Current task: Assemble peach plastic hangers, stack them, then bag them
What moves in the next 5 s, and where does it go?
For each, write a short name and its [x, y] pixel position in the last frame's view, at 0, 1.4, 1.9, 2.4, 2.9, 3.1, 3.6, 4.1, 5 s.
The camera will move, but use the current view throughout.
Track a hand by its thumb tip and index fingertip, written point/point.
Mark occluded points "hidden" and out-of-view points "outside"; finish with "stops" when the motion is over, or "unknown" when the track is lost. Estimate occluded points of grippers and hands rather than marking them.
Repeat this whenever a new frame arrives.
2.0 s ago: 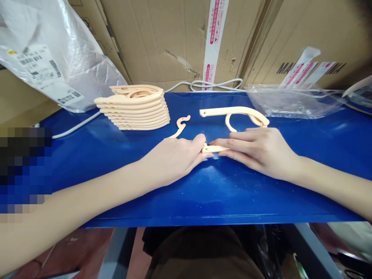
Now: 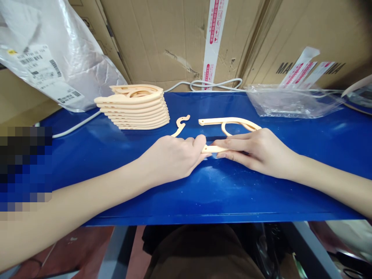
peach folding hanger body: [235, 133] [228, 136] [223, 138] [218, 133] [221, 152] [220, 154] [223, 149] stops
peach hanger end piece with small hook: hidden hidden hidden hidden [188, 169] [188, 169] [201, 172] [198, 170] [212, 162]
left hand: [210, 153]/[194, 151] [214, 160]/[195, 156] [214, 159]/[202, 160] [210, 152]/[199, 153] [225, 192]/[201, 184] [223, 195]/[201, 185] [211, 161]/[209, 160] [211, 162]/[209, 153] [200, 163]/[221, 166]
right hand: [223, 154]/[209, 146] [222, 158]/[209, 154] [221, 161]/[213, 157] [231, 126]/[227, 122] [222, 143]/[218, 128] [223, 142]/[219, 129] [229, 140]/[222, 130] [229, 140]/[218, 128] [229, 138]/[222, 127]

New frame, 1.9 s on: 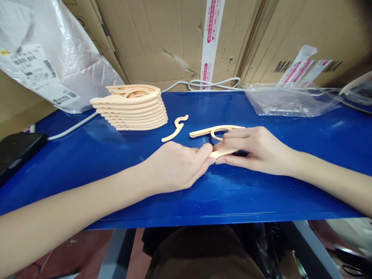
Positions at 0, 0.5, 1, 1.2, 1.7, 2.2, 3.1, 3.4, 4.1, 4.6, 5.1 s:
peach folding hanger body: [222, 138] [217, 133] [220, 152] [220, 154] [222, 149] [222, 149] [224, 149] [227, 152] [221, 142] stops
peach hanger end piece with small hook: hidden hidden [187, 170] [186, 170] [200, 173] [197, 170] [211, 162] [214, 166] [213, 146] [214, 146] hidden
left hand: [213, 159]/[201, 161] [209, 152]/[198, 154] [225, 193]/[200, 185] [222, 196]/[201, 186] [210, 161]/[208, 160] [210, 163]/[208, 153] [199, 164]/[220, 166] [200, 163]/[224, 169] [210, 159]/[213, 156] [208, 158]/[216, 157] [207, 154]/[214, 153]
right hand: [220, 162]/[212, 157] [230, 126]/[225, 121] [221, 143]/[217, 128] [222, 142]/[218, 129] [228, 140]/[220, 129] [228, 140]/[217, 128] [228, 138]/[220, 127] stops

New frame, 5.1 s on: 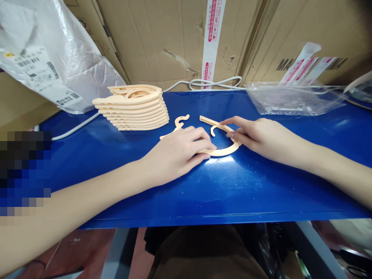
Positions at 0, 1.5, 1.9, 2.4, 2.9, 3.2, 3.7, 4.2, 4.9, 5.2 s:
peach folding hanger body: [221, 139] [210, 147] [208, 149] [208, 149] [209, 148] [209, 148] [207, 144] [209, 140] [209, 144] [209, 143]
peach hanger end piece with small hook: hidden [198, 138] [205, 137] [213, 136] [214, 135] [213, 133] [212, 130] [214, 128] [220, 132] [224, 131]
left hand: [208, 153]/[216, 152] [203, 147]/[205, 137] [203, 147]/[200, 141] [206, 148]/[206, 149] [207, 151]/[212, 146] [206, 149]/[211, 142] [196, 142]/[208, 137] [202, 144]/[207, 137] [207, 149]/[208, 140] [205, 146]/[207, 132]
right hand: [229, 135]/[221, 126] [226, 148]/[215, 146] [222, 156]/[216, 156] [222, 160]/[209, 158] [224, 159]/[214, 159] [223, 169]/[214, 166] [222, 160]/[215, 154] [224, 153]/[220, 147] [230, 161]/[220, 162] [228, 161]/[223, 168]

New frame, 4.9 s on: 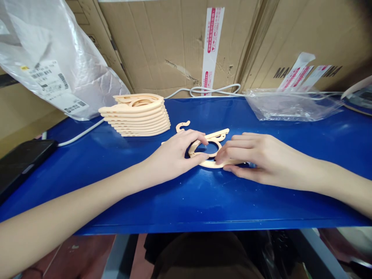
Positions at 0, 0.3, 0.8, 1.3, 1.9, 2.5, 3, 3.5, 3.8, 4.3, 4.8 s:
peach folding hanger body: [209, 150] [209, 149] [210, 150] [209, 151] [209, 148] [210, 145] [207, 141] [206, 139] [209, 142] stops
peach hanger end piece with small hook: [219, 138] [223, 137] [223, 134] [220, 136] [221, 133] [225, 130] [219, 125] [214, 126] [219, 131] [218, 132] [216, 137]
peach hanger end piece with small hook: [180, 129] [180, 129] [180, 129] [180, 129] [192, 144] [204, 156] [210, 159] [213, 163] [222, 147] [228, 135] [240, 121]
left hand: [207, 155]/[208, 146] [206, 152]/[207, 139] [212, 158]/[211, 144] [212, 160]/[205, 148] [212, 159]/[209, 145] [212, 156]/[209, 138] [210, 150]/[207, 138] [205, 144]/[203, 134] [204, 148]/[205, 134] [199, 151]/[201, 139] [195, 151]/[199, 139]
right hand: [229, 167]/[220, 168] [227, 167]/[223, 173] [230, 169]/[224, 175] [229, 171]/[224, 176] [228, 169]/[222, 173] [229, 168]/[221, 172] [227, 164]/[219, 165] [230, 151]/[219, 150] [232, 148]/[224, 145] [241, 141]/[235, 140] [243, 112]/[245, 119]

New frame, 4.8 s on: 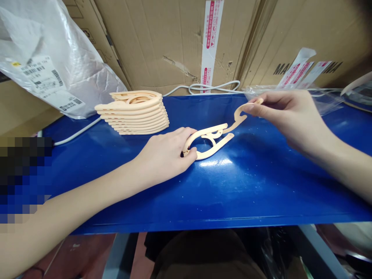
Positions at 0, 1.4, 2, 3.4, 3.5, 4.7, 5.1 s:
peach folding hanger body: [206, 143] [208, 147] [203, 142] [201, 142] [200, 142] [198, 150] [200, 149]
peach hanger end piece with small hook: [216, 135] [216, 139] [207, 131] [205, 129] [204, 129] [202, 132] [202, 134]
peach hanger end piece with small hook: [239, 118] [237, 163] [237, 145] [234, 140] [235, 137] [236, 162] [232, 145]
left hand: [194, 149]/[198, 137] [198, 148]/[194, 142] [213, 164]/[211, 155] [196, 156]/[218, 145] [194, 159]/[218, 145] [195, 142]/[197, 143] [215, 163]/[208, 155]
right hand: [243, 109]/[245, 116] [221, 175]/[219, 163] [222, 154]/[221, 148] [224, 145]/[225, 139] [223, 143]/[225, 136] [222, 174]/[220, 164] [221, 158]/[218, 149]

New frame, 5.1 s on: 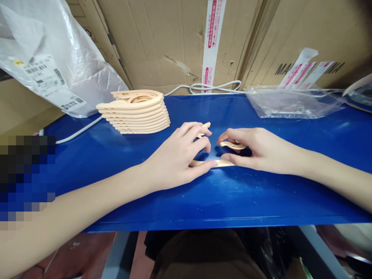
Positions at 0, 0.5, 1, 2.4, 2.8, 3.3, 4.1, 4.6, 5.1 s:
peach folding hanger body: [201, 149] [203, 146] [203, 142] stops
left hand: [216, 163]/[209, 155] [210, 164]/[204, 165] [212, 156]/[204, 160] [213, 155]/[205, 158] [212, 154]/[205, 159] [212, 153]/[208, 155] stops
right hand: [222, 158]/[219, 149] [227, 140]/[233, 148] [224, 144]/[233, 153] [223, 150]/[234, 153] [224, 149]/[242, 154] [224, 146]/[233, 153] [223, 149]/[241, 154] [222, 149]/[239, 153] [221, 149]/[235, 153]

